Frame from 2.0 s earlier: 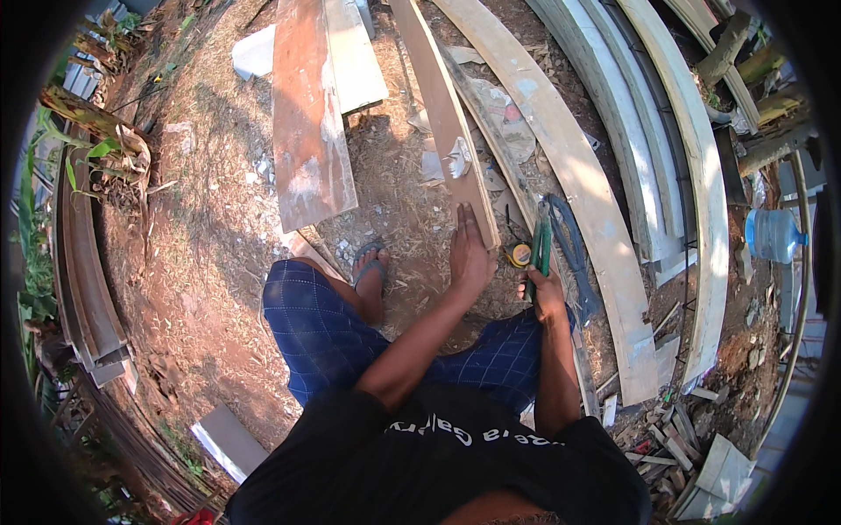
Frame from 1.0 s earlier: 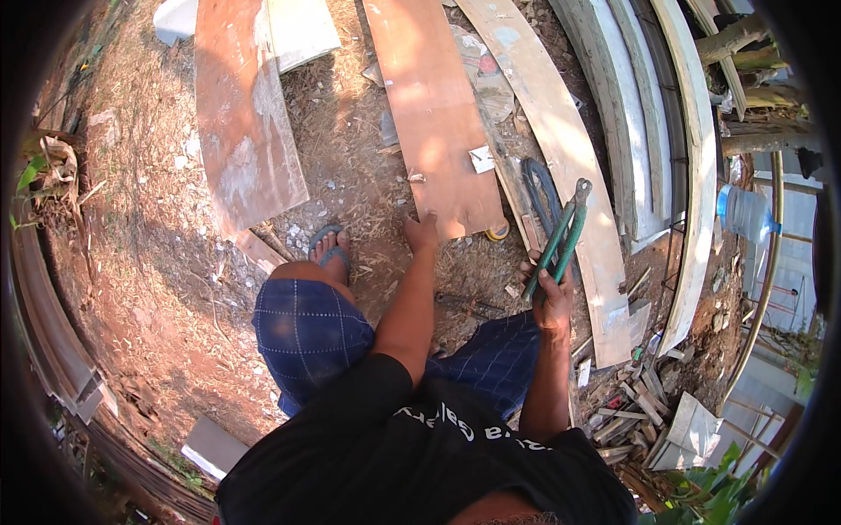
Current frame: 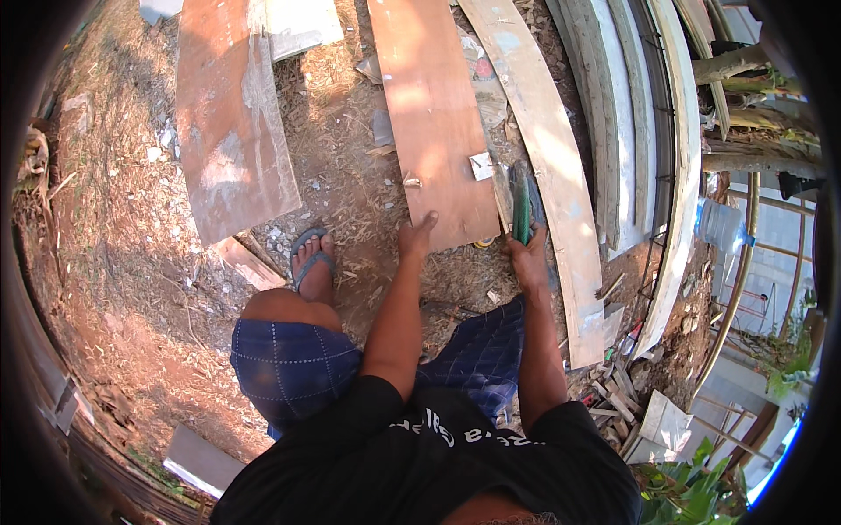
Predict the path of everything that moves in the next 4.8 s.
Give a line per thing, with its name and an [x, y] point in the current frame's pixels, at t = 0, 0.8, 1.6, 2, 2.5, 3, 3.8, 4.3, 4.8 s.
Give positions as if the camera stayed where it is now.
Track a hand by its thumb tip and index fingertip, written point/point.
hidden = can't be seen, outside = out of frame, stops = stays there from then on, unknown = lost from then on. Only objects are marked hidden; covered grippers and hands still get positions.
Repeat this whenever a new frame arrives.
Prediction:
long reddish-brown plywood plank: [434, 112] [424, 110] [421, 93] [431, 103] [436, 117] [441, 120] [445, 122] [443, 128] [446, 120]
green-handled pincers: [520, 210] [594, 195] [489, 200] [549, 184] [525, 180] [518, 171] [524, 223] [535, 165] [503, 136]
left hand: [434, 215]/[426, 218] [437, 215]/[432, 214] [444, 223]/[437, 220] [444, 223]/[438, 223] [446, 223]/[442, 226] [449, 224]/[443, 229] [451, 224]/[447, 228] [448, 222]/[444, 225] [454, 226]/[447, 228]
right hand: [512, 237]/[529, 216] [545, 203]/[590, 205] [473, 222]/[512, 195] [527, 219]/[548, 198] [554, 189]/[552, 188] [539, 183]/[541, 168] [530, 238]/[535, 236] [558, 173]/[555, 162] [520, 125]/[522, 124]

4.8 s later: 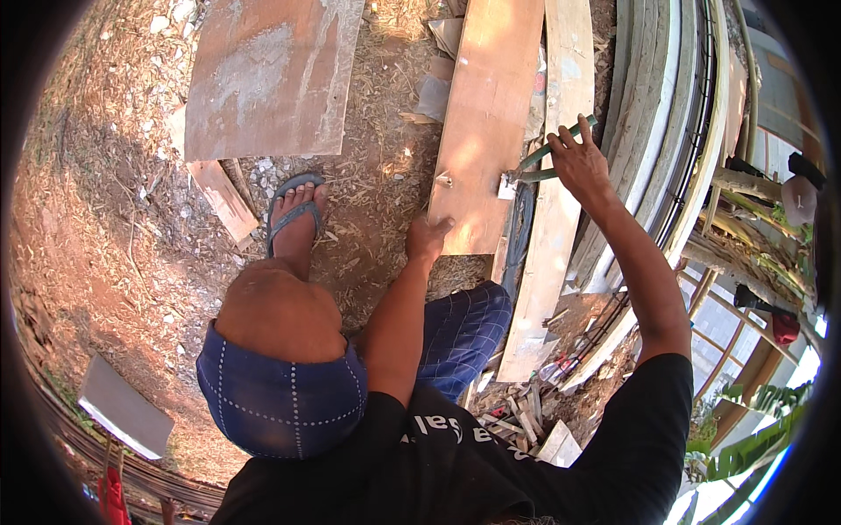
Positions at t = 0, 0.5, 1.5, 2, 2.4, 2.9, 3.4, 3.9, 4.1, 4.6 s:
long reddish-brown plywood plank: [488, 118] [490, 116] [478, 126] [481, 121] [480, 118] [478, 114] [474, 111] [490, 96] [493, 79] [440, 64]
green-handled pincers: [541, 163] [543, 173] [567, 117] [623, 131] [619, 119] [640, 193] [594, 262] [553, 253] [559, 279] [512, 262]
small white wood scrap: [507, 186] [505, 188] [502, 181] [503, 184] [501, 186] [498, 187] [496, 188] [504, 190] [486, 167] [367, 113]
left hand: [451, 221]/[440, 220] [451, 220]/[434, 223] [445, 214]/[430, 214] [447, 217]/[430, 220] [447, 220]/[429, 223] [439, 221]/[426, 223] [439, 221]/[427, 221] [430, 208]/[425, 213] [415, 201]/[423, 207] [388, 220]/[397, 242]
right hand: [563, 161]/[563, 160] [567, 177]/[568, 181] [561, 169]/[576, 139] [587, 167]/[608, 151] [593, 165]/[612, 148] [598, 210]/[625, 204] [559, 252]/[571, 260] [523, 261]/[531, 254] [534, 292]/[534, 281] [501, 295]/[517, 255]

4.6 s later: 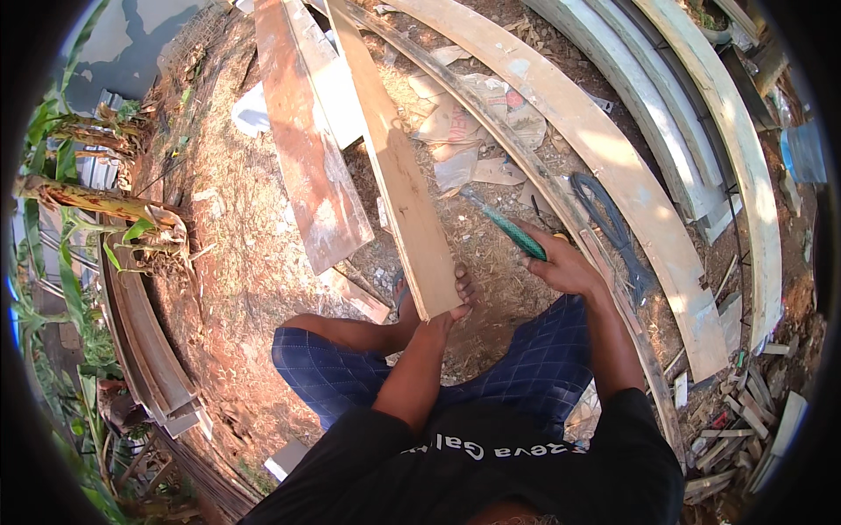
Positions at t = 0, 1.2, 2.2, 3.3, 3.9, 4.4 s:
long reddish-brown plywood plank: [394, 164] [386, 164] [404, 165] [405, 182] [401, 180] [424, 185]
green-handled pincers: [513, 232] [441, 201] [465, 208] [447, 291] [467, 266] [506, 231]
small white wood scrap: [382, 213] [389, 217] [417, 220] [410, 250] [404, 245] [438, 247]
left hand: [445, 263]/[458, 274] [433, 267]/[462, 277] [434, 264]/[457, 276] [441, 287]/[463, 300] [446, 275]/[465, 290] [434, 281]/[455, 286]
right hand: [527, 263]/[515, 225] [481, 213]/[458, 200] [500, 210]/[484, 203] [445, 310]/[447, 304] [472, 285]/[473, 288] [529, 231]/[519, 219]

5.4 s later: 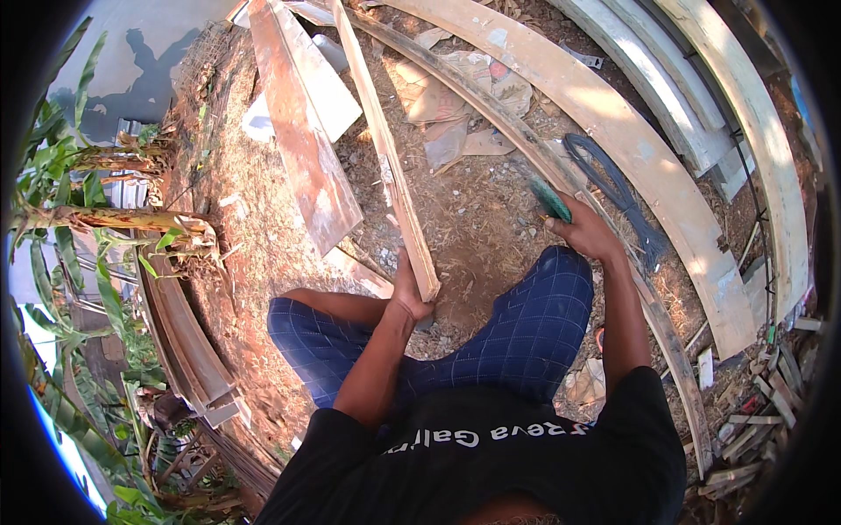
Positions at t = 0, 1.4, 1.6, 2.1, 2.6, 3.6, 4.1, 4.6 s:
long reddish-brown plywood plank: [388, 151] [278, 151] [257, 182] [254, 225] [263, 210] [259, 201] [361, 160] [368, 164]
green-handled pincers: [548, 197] [387, 239] [333, 244] [291, 215] [298, 214] [497, 202] [532, 212] [444, 159]
small white wood scrap: [388, 184] [327, 203] [281, 224] [272, 233] [264, 241] [262, 216] [428, 207] [435, 203]
left hand: [406, 244]/[424, 263] [399, 309]/[351, 265] [347, 317]/[308, 288] [300, 331]/[290, 316] [320, 328]/[297, 304] [321, 317]/[287, 296] [457, 304]/[462, 272] [438, 228]/[413, 200]
right hand: [549, 225]/[549, 192] [387, 300]/[384, 264] [349, 304]/[338, 276] [319, 203]/[291, 200] [315, 202]/[301, 195] [530, 220]/[513, 199] [555, 240]/[542, 214] [463, 150]/[453, 138]

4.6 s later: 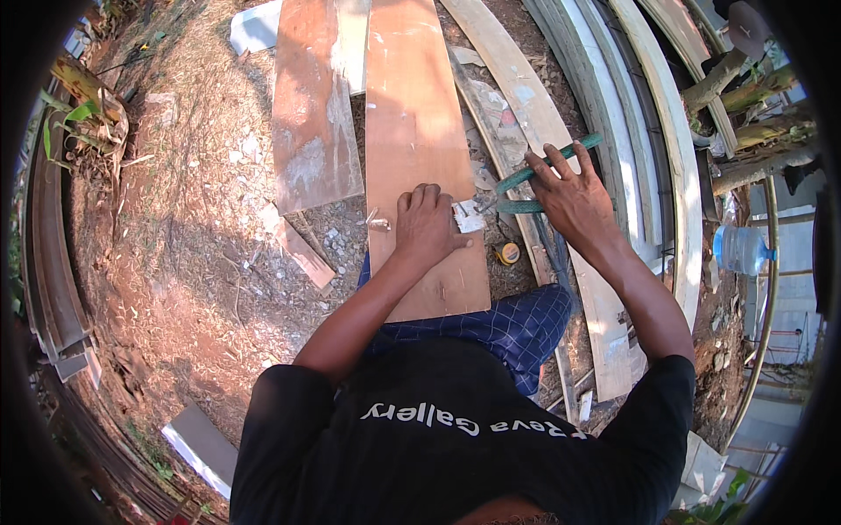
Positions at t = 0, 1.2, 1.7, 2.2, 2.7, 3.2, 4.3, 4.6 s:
long reddish-brown plywood plank: [417, 144] [422, 153] [423, 155] [420, 160] [418, 164] [418, 151] stops
green-handled pincers: [522, 189] [485, 168] [495, 183] [508, 198] [521, 266] [534, 251] [514, 212] [543, 134]
left hand: [461, 239]/[447, 202] [464, 231]/[465, 209] [465, 234]/[464, 209] [461, 234]/[460, 211] [457, 231]/[460, 193] [416, 203]/[393, 168] [401, 201]/[405, 199] [400, 202]/[402, 200]
right hand: [550, 195]/[537, 178] [502, 162]/[506, 159] [510, 171]/[516, 171] [532, 195]/[531, 196] [523, 294]/[520, 282] [530, 280]/[533, 249] [543, 235]/[533, 215] [539, 179]/[536, 155]

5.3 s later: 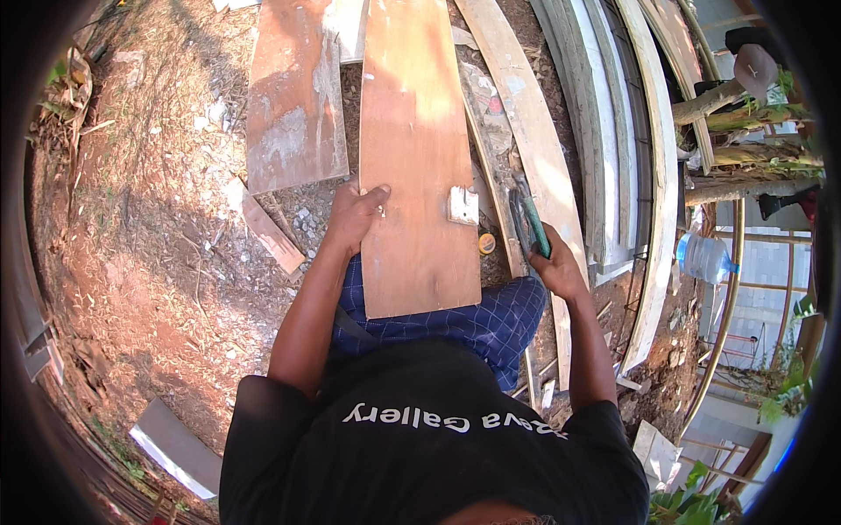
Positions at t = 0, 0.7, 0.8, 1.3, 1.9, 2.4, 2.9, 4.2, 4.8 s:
long reddish-brown plywood plank: [415, 144] [414, 126] [416, 125] [424, 120] [434, 118] [417, 113] [409, 113] [416, 125] [411, 120]
green-handled pincers: [535, 223] [489, 270] [488, 273] [476, 279] [477, 267] [467, 307] [454, 312] [553, 184] [510, 176]
small white wood scrap: [463, 205] [463, 216] [462, 215] [458, 201] [453, 183] [443, 185] [446, 186] hidden hidden
left hand: [389, 191]/[390, 184] [458, 229]/[468, 195] [457, 224]/[466, 194] [453, 199]/[467, 183] [455, 196]/[457, 174] [382, 186]/[341, 150] [378, 191]/[338, 154] [390, 191]/[361, 167] [387, 192]/[361, 167]
right hand: [530, 257]/[533, 238] [477, 284]/[472, 276] [469, 287]/[470, 276] [456, 288]/[458, 279] [456, 283]/[458, 269] [500, 295]/[499, 275] [489, 250]/[489, 238] [522, 210]/[533, 191] [529, 194]/[529, 174]

